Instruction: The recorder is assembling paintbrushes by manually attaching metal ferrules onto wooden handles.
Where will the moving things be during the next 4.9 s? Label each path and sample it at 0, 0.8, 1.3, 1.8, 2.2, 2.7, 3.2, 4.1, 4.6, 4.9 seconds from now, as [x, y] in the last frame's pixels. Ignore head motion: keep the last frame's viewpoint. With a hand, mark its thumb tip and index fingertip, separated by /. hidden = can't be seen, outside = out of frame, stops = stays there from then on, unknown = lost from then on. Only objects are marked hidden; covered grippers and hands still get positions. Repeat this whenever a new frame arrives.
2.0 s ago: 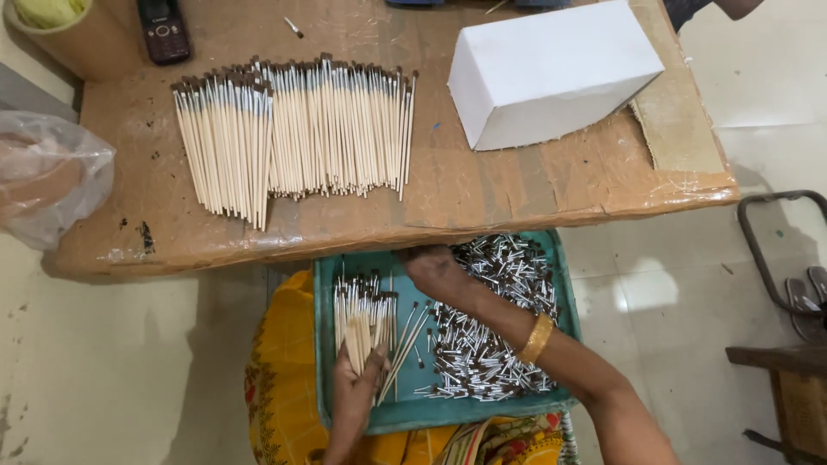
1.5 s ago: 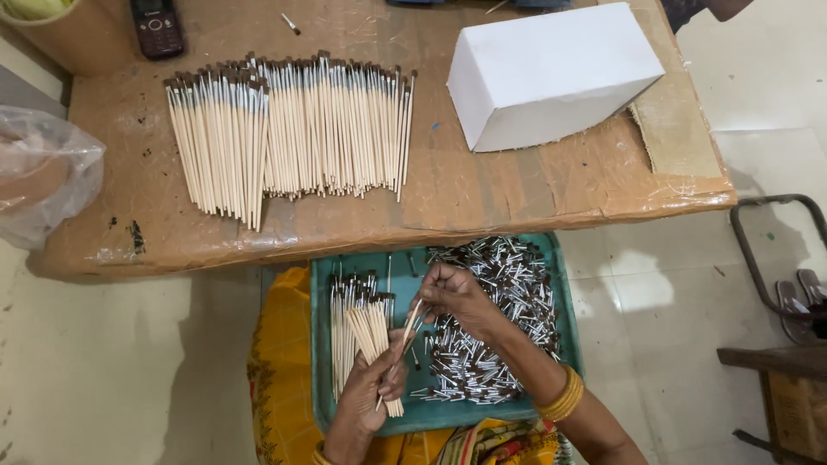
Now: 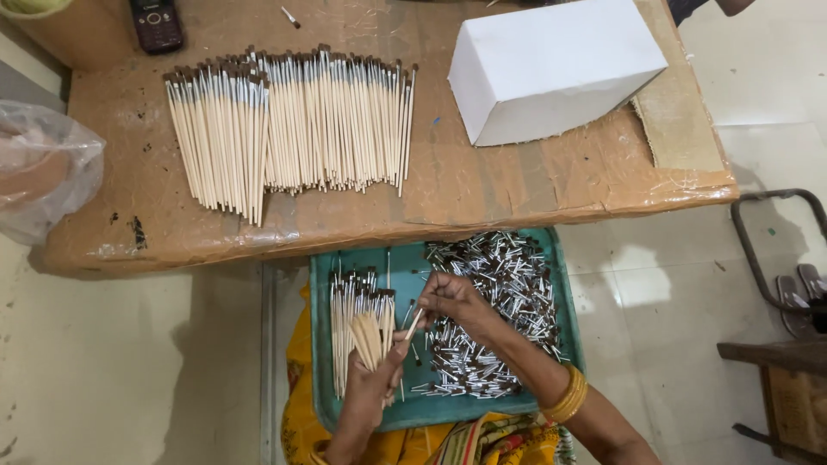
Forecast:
bundle of bare wooden handles: [370, 349] [368, 355] [383, 351] [357, 357] [376, 345] [403, 352] [361, 349] [371, 347] [404, 352] [383, 352]
left hand: [402, 348]/[407, 338] [393, 350]/[396, 338] [406, 354]/[408, 347] [371, 359]/[378, 349] [399, 343]/[409, 334] [391, 366]/[392, 339] [373, 357]/[380, 348] [394, 346]/[404, 335] [407, 361]/[411, 340] [385, 362]/[382, 338]
right hand: [422, 300]/[425, 304] [415, 291]/[414, 289] [423, 307]/[426, 309] [434, 293]/[428, 277] [429, 283]/[427, 286] [422, 305]/[424, 310] [441, 268]/[428, 253] [428, 286]/[426, 290] [429, 303]/[432, 310] [415, 272]/[431, 268]

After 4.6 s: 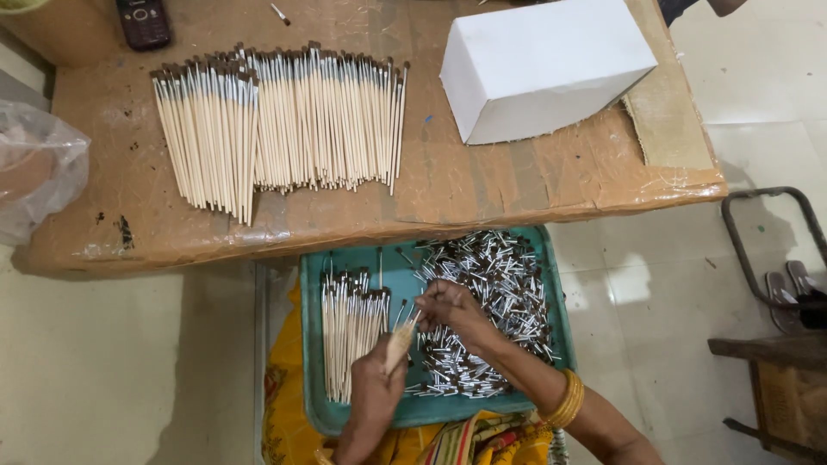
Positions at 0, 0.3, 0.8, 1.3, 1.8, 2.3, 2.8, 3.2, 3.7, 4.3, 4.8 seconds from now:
bundle of bare wooden handles: [397, 349] [376, 349] [366, 339] [367, 345] [382, 350] [355, 340] [365, 341] [367, 341] [342, 347] [357, 346] [351, 344]
left hand: [400, 358]/[404, 337] [378, 359]/[375, 335] [387, 340]/[390, 340] [393, 345]/[399, 337] [373, 361]/[370, 345] [367, 348]/[373, 339] [386, 339]/[392, 337] [396, 345]/[400, 339] [356, 352]/[346, 337] [380, 340]/[387, 329] [374, 352]/[378, 345]
right hand: [422, 299]/[424, 307] [408, 269]/[424, 265] [417, 278]/[417, 280] [425, 282]/[427, 289] [409, 307]/[415, 312] [419, 279]/[423, 281] [419, 279]/[417, 286] [414, 296]/[415, 300] [390, 274]/[402, 282] [414, 278]/[414, 283] [400, 298]/[402, 301]

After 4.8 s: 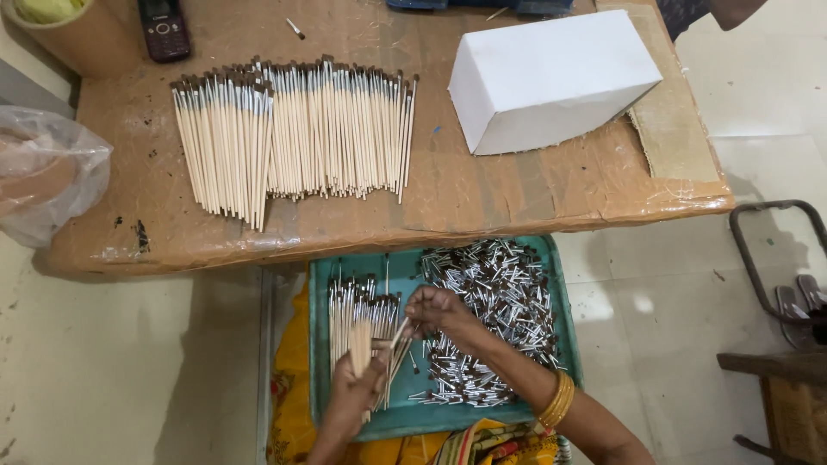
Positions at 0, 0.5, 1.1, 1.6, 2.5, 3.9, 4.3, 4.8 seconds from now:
bundle of bare wooden handles: [360, 351] [361, 356] [375, 348] [399, 355] [373, 347] [362, 349] [377, 348] [357, 351]
wooden brush handle: hidden hidden hidden hidden hidden [388, 336] [407, 338] hidden
left hand: [383, 360]/[387, 353] [371, 366]/[378, 361] [397, 347]/[409, 334] [391, 373]/[396, 351] [396, 350]/[402, 343] [383, 350]/[387, 336] [398, 345]/[405, 342] [368, 361]/[374, 353]
right hand: [410, 305]/[412, 309] [425, 274]/[424, 275] [429, 290]/[428, 294] [415, 314]/[416, 321] [426, 293]/[427, 297] [421, 269]/[417, 259] [428, 291]/[429, 296] [395, 307]/[399, 288]

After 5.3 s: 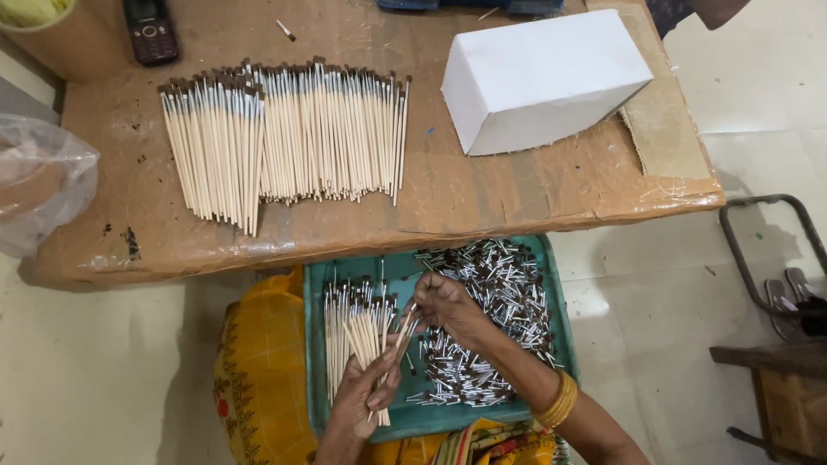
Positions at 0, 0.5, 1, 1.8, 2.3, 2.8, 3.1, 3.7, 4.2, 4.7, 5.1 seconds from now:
bundle of bare wooden handles: [370, 359] [388, 358] [353, 362] [376, 351] [346, 350] [374, 349] [370, 352] [352, 352] [370, 348] [379, 355] [349, 356]
wooden brush handle: hidden hidden hidden hidden hidden hidden hidden hidden [399, 333] [400, 350] hidden
left hand: [388, 355]/[396, 346] [388, 368]/[391, 348] [373, 361]/[377, 358] [369, 359]/[364, 337] [363, 357]/[361, 343] [392, 348]/[402, 336] [396, 348]/[401, 336] [365, 359]/[369, 356] [389, 347]/[403, 335] [390, 364]/[394, 353] [355, 362]/[367, 353]
right hand: [420, 291]/[419, 297] [408, 312]/[411, 319] [406, 288]/[407, 283] [405, 298]/[409, 304] [430, 269]/[415, 252] [427, 293]/[428, 296] [423, 303]/[425, 307] [404, 268]/[404, 264] [417, 287]/[416, 293] [409, 319]/[410, 326] [416, 271]/[420, 275]

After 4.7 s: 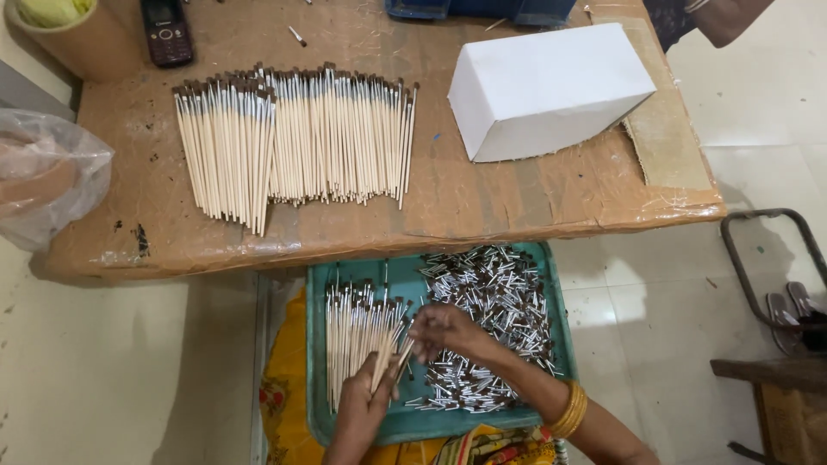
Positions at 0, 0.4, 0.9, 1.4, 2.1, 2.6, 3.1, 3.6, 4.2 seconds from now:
bundle of bare wooden handles: [382, 362] [353, 362] [381, 349] [378, 349] [371, 357] [389, 359] [363, 347] [385, 343] [400, 350]
left hand: [393, 371]/[397, 359] [359, 369]/[370, 359] [399, 351]/[411, 337] [367, 371]/[364, 343] [390, 352]/[398, 345] [379, 378]/[379, 355] [374, 360]/[377, 349] [399, 346]/[409, 337] [398, 360]/[401, 336]
right hand: [413, 326]/[414, 332] [419, 278]/[424, 282] [429, 293]/[427, 297] [397, 304]/[403, 303] [420, 294]/[420, 296] [407, 321]/[409, 325] [412, 282]/[421, 284] [435, 291]/[431, 294] [419, 309]/[419, 315]

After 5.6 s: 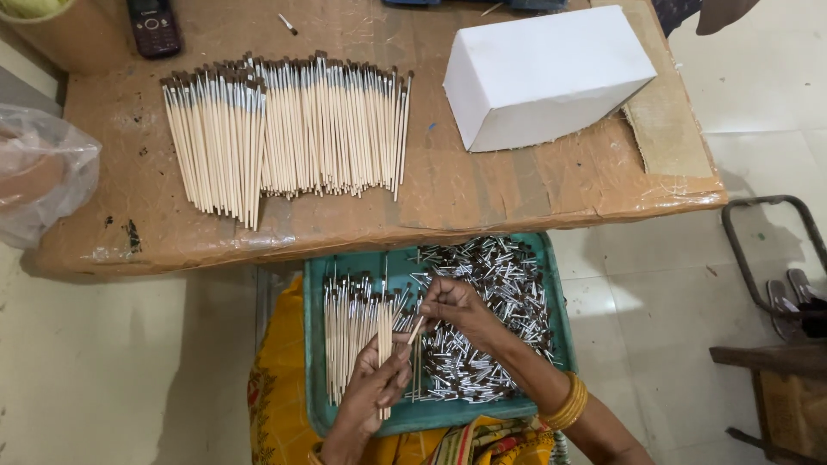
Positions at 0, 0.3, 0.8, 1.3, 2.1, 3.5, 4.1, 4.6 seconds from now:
wooden brush handle: hidden hidden [389, 336] [412, 336] hidden hidden hidden hidden
left hand: [404, 349]/[411, 338] [370, 360]/[367, 346] [385, 347]/[387, 342] [404, 348]/[411, 339] [389, 345]/[396, 332] [386, 347]/[386, 329] [402, 343]/[413, 333] [405, 347]/[412, 339]
right hand: [424, 305]/[427, 309] [428, 282]/[413, 272] [427, 274]/[426, 270] [420, 307]/[420, 311] [421, 280]/[419, 283] [417, 271]/[418, 264] [433, 286]/[432, 290] [433, 297]/[437, 301]

